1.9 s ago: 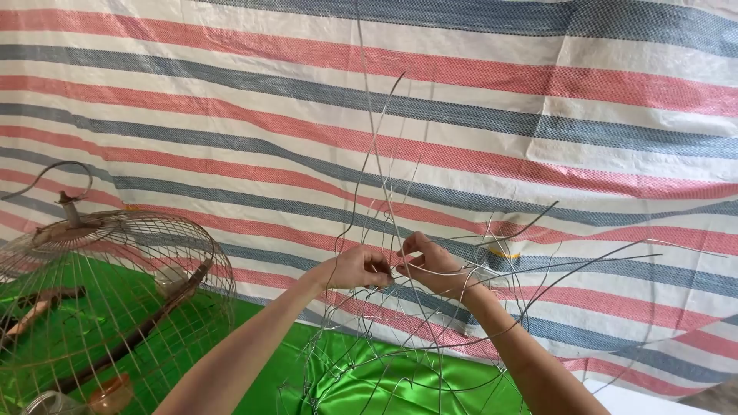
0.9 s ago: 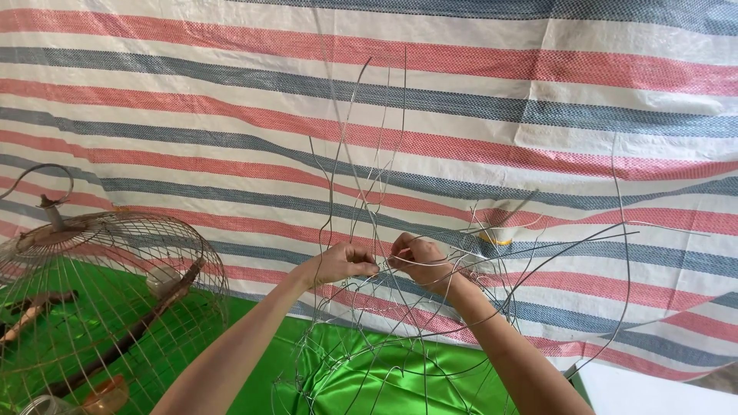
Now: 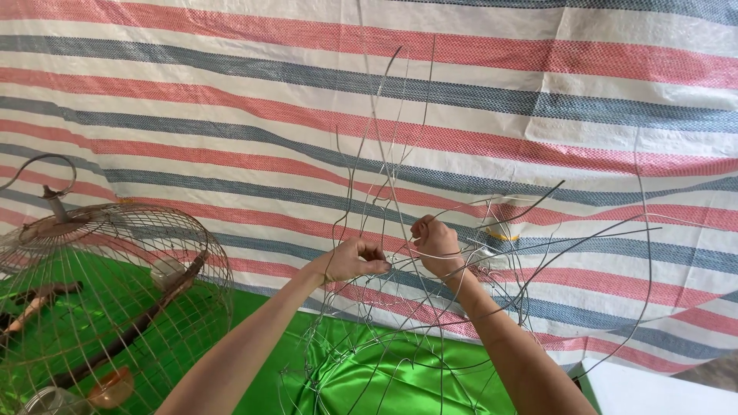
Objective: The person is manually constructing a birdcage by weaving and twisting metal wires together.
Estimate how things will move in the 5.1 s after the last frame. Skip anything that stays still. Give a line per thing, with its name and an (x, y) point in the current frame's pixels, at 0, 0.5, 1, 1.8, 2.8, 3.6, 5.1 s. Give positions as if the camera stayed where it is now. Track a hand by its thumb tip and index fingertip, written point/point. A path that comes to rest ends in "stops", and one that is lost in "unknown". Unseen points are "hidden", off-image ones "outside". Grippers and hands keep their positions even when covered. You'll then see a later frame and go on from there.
left hand: (391, 270)/(387, 269) (393, 273)/(387, 271) (391, 267)/(385, 267) (375, 262)/(384, 260) (377, 266)/(377, 261) stops
right hand: (425, 223)/(414, 233) (424, 224)/(421, 226) (426, 222)/(417, 230) (402, 258)/(400, 250) (397, 254)/(399, 251) (399, 253)/(400, 251) (411, 252)/(411, 255)

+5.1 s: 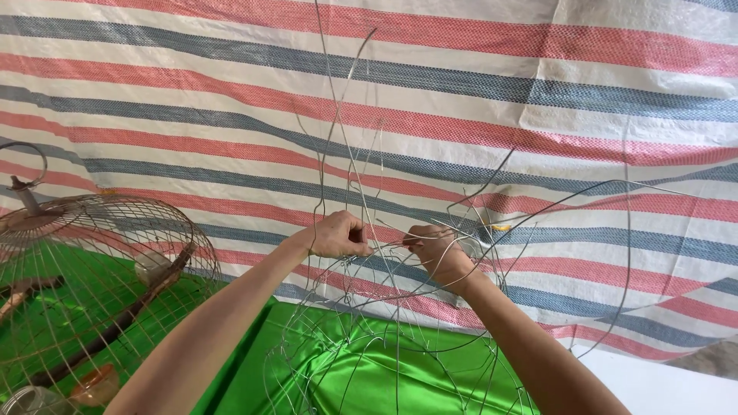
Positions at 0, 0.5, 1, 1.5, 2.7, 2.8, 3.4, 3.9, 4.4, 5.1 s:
unfinished silver wire birdcage frame: (394, 307) (397, 305) (401, 320) (399, 322) (399, 308) (395, 311) (398, 296) (402, 300) stops
left hand: (368, 254)/(363, 252) (369, 243)/(378, 238) (302, 243)/(317, 239) (288, 313)/(287, 333) (322, 290)/(354, 267) (257, 269)/(280, 280) (366, 272)/(378, 263) (371, 273)/(383, 269) stops

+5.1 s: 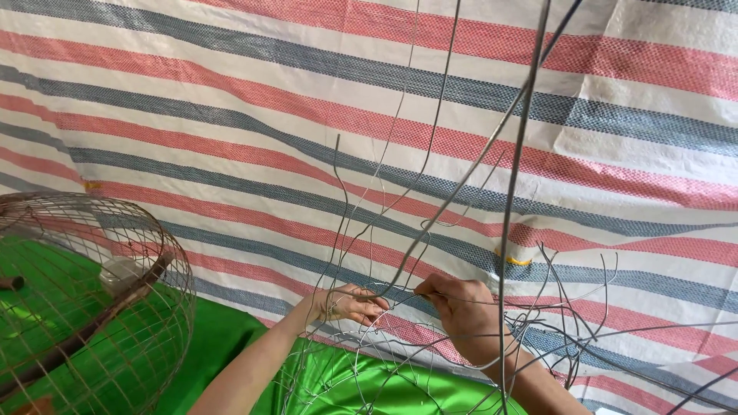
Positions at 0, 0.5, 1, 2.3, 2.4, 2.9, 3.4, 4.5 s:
unfinished silver wire birdcage frame: (417, 348) (415, 348) (416, 346) outside outside (432, 407) (435, 400) outside
left hand: (372, 306)/(386, 308) (367, 296)/(378, 308) (368, 298)/(368, 306) (397, 385)/(420, 356) (415, 378)/(435, 341) (424, 315)/(426, 315) (429, 326)/(428, 330) (406, 297)/(396, 303)
right hand: (431, 293)/(419, 294) (425, 292)/(414, 294) (427, 294)/(414, 294) (428, 299)/(423, 298) (429, 299)/(422, 301) (428, 296)/(419, 299) (438, 290)/(430, 290) outside/(509, 399)

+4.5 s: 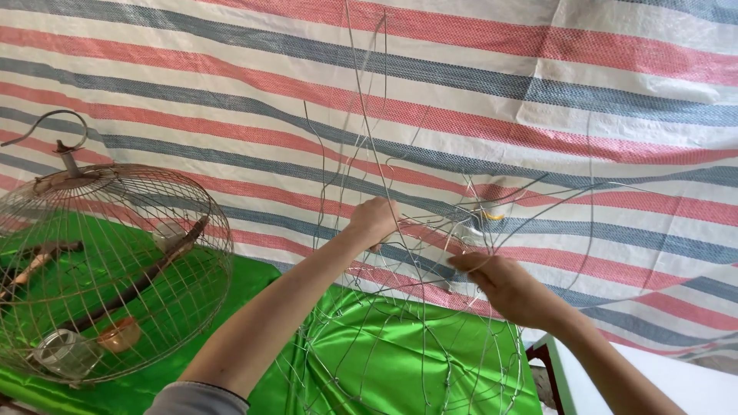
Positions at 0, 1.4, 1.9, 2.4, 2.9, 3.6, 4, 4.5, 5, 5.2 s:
left hand: (392, 227)/(386, 234) (398, 218)/(384, 241) (386, 215)/(377, 226) (385, 216)/(380, 219) (380, 210)/(384, 212) (383, 214)/(381, 221) (386, 218)/(381, 228) (388, 225)/(385, 236) stops
right hand: (470, 272)/(450, 266) (460, 281)/(488, 245) (460, 278)/(481, 253) (460, 275)/(482, 251) (489, 265)/(492, 243) (485, 269)/(480, 249) (437, 265)/(426, 259) (413, 238)/(416, 205) (414, 215)/(403, 197) (414, 214)/(418, 186)

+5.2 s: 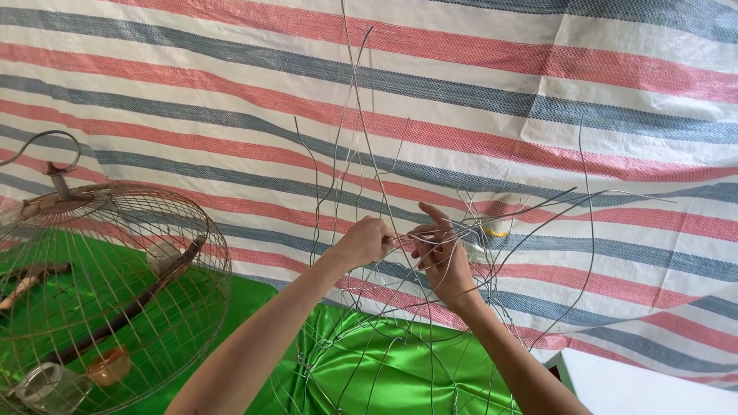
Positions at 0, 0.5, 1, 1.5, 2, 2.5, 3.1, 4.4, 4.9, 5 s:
unfinished silver wire birdcage frame: (408, 317) (407, 319) (402, 321) (402, 318) (403, 319) (404, 318) (405, 315) (412, 304) (416, 305) (409, 300)
right hand: (418, 239)/(421, 209) (417, 248)/(403, 238) (441, 281)/(427, 269) (499, 221)/(511, 199) (510, 224)/(506, 197) (515, 231)/(518, 211) (487, 187)/(479, 171) (438, 227)/(436, 227) (430, 242)/(426, 234) (431, 239)/(427, 222)

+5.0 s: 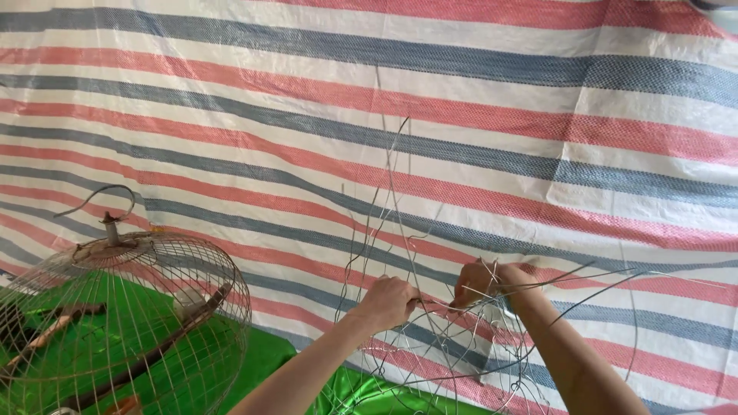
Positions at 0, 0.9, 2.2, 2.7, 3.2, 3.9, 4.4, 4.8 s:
unfinished silver wire birdcage frame: (429, 363) (427, 384) (419, 377) (420, 380) (413, 376) (420, 369) (418, 350) (417, 349)
left hand: (414, 304)/(415, 308) (418, 301)/(403, 312) (412, 294)/(415, 296) (408, 293)/(409, 307) (396, 289)/(392, 306) (413, 293)/(411, 303) (408, 288)/(413, 295) (407, 289)/(413, 295)
right hand: (452, 298)/(448, 279) (561, 325)/(536, 311) (457, 329)/(452, 320) (454, 297)/(452, 299) (436, 318)/(428, 323) (405, 356)/(410, 337) (428, 308)/(422, 285) (425, 308)/(419, 304)

